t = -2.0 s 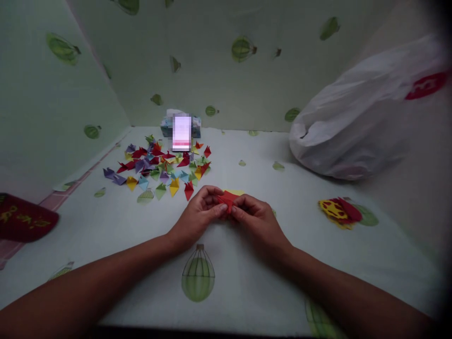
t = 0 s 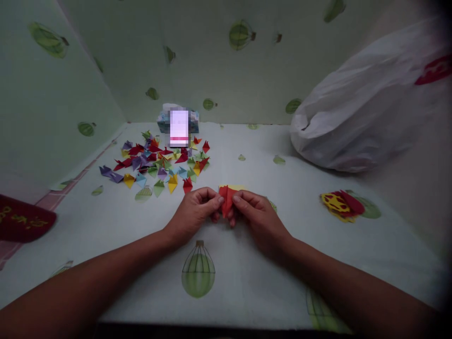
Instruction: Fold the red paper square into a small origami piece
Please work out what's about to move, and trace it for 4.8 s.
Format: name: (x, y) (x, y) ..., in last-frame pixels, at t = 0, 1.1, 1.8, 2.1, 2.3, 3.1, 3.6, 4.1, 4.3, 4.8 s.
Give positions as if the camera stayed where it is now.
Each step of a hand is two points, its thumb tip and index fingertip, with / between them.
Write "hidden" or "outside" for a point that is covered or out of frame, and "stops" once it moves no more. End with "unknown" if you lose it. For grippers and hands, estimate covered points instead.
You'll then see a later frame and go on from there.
red folded origami paper: (227, 202) (226, 201) (229, 197) (229, 197) (227, 195) (231, 201) (226, 208) (228, 217) (230, 207) (223, 203)
left hand: (229, 197)/(221, 207) (228, 197)/(220, 206) (232, 200)/(224, 207) (232, 203)/(224, 210) (229, 199)/(222, 208) (231, 205)/(226, 210) (230, 201)/(223, 209) (233, 209)/(226, 215) (231, 202)/(227, 206) (224, 196)/(218, 196)
right hand: (230, 196)/(231, 212) (227, 201)/(230, 210) (230, 199)/(234, 210) (228, 200)/(234, 210) (227, 201)/(234, 210) (229, 197)/(235, 205) (226, 203)/(233, 214) (224, 202)/(233, 212) (233, 193)/(240, 203) (228, 198)/(234, 204)

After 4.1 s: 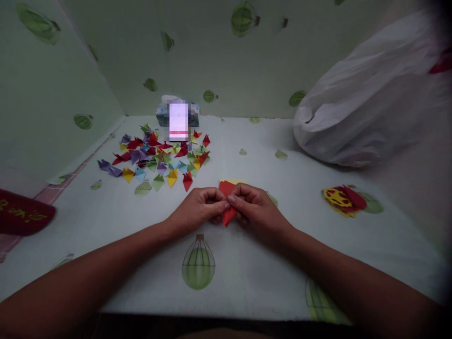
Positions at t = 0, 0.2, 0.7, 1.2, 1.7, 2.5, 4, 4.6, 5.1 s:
red folded origami paper: (229, 211) (231, 201) (224, 197) (227, 203) (228, 202) (228, 206) (228, 210) stops
left hand: (234, 203)/(226, 209) (232, 197)/(228, 200) (225, 190)/(218, 190) (228, 195)/(221, 189) (227, 195)/(221, 189) (227, 195)/(225, 201) (228, 194)/(226, 204) (227, 193)/(226, 203) (230, 196)/(228, 202)
right hand: (225, 196)/(234, 206) (234, 187)/(240, 197) (229, 192)/(235, 199) (226, 195)/(230, 206) (228, 196)/(229, 194) (229, 195)/(232, 204) stops

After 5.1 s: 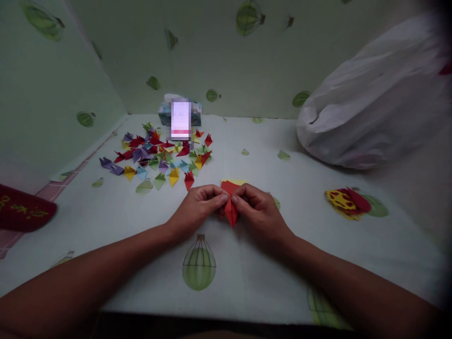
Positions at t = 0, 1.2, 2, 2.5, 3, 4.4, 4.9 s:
left hand: (232, 196)/(230, 203) (230, 201)/(227, 204) (231, 198)/(229, 204) (231, 197)/(227, 204) (232, 196)/(225, 190) (231, 196)/(228, 197) (231, 195)/(229, 199)

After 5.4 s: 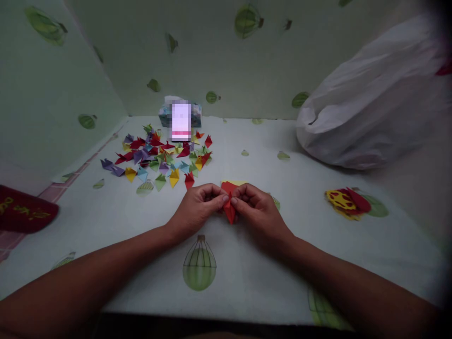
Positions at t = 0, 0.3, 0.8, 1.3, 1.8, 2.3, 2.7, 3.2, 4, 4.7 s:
left hand: (230, 197)/(227, 202) (229, 198)/(227, 202) (235, 203)/(230, 204) (234, 198)/(228, 204) (235, 201)/(227, 207) (238, 208)/(232, 207) (237, 203)/(233, 201) (237, 203)/(232, 205) (240, 207)/(231, 209) (237, 203)/(232, 200)
right hand: (229, 198)/(236, 203) (228, 200)/(235, 204) (230, 196)/(237, 205) (231, 196)/(236, 204) (229, 196)/(234, 207) (234, 196)/(240, 207) (240, 189)/(246, 202) (241, 192)/(245, 204) (239, 195)/(242, 206) (233, 196)/(237, 204)

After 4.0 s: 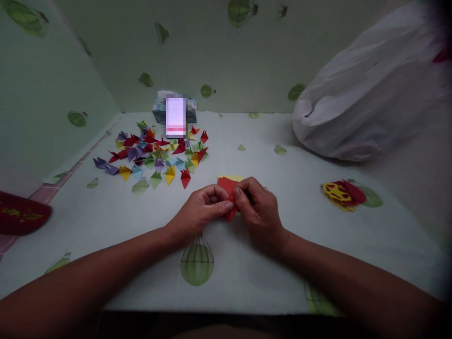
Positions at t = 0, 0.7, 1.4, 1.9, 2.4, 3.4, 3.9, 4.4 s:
red folded origami paper: (232, 207) (226, 203) (225, 203) (224, 202) (224, 204) (227, 198) (228, 199) (222, 194)
left hand: (237, 202)/(228, 204) (233, 198)/(229, 196) (234, 201)/(230, 191) (232, 199)/(230, 198) (229, 199)/(225, 210) (229, 196)/(225, 206) (230, 200)/(225, 205) (232, 199)/(226, 203)

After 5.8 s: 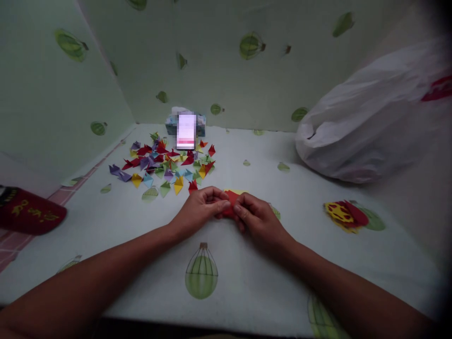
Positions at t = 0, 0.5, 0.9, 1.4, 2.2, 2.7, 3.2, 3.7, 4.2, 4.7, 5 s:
left hand: (232, 203)/(226, 203) (229, 201)/(223, 208) (233, 205)/(228, 215) (228, 200)/(227, 208) (229, 205)/(223, 192) (233, 206)/(228, 204) (227, 208)/(227, 212) (232, 208)/(229, 206) (230, 203)/(224, 199) (227, 207)/(226, 204) (230, 209)/(227, 202)
right hand: (232, 206)/(239, 216) (237, 197)/(241, 217) (232, 207)/(241, 225) (236, 195)/(241, 208) (231, 207)/(236, 214) (233, 209)/(236, 214) (234, 209)/(238, 213) (236, 208)/(236, 208) (238, 205)/(234, 206) (234, 204)/(235, 214) (234, 205)/(235, 213)

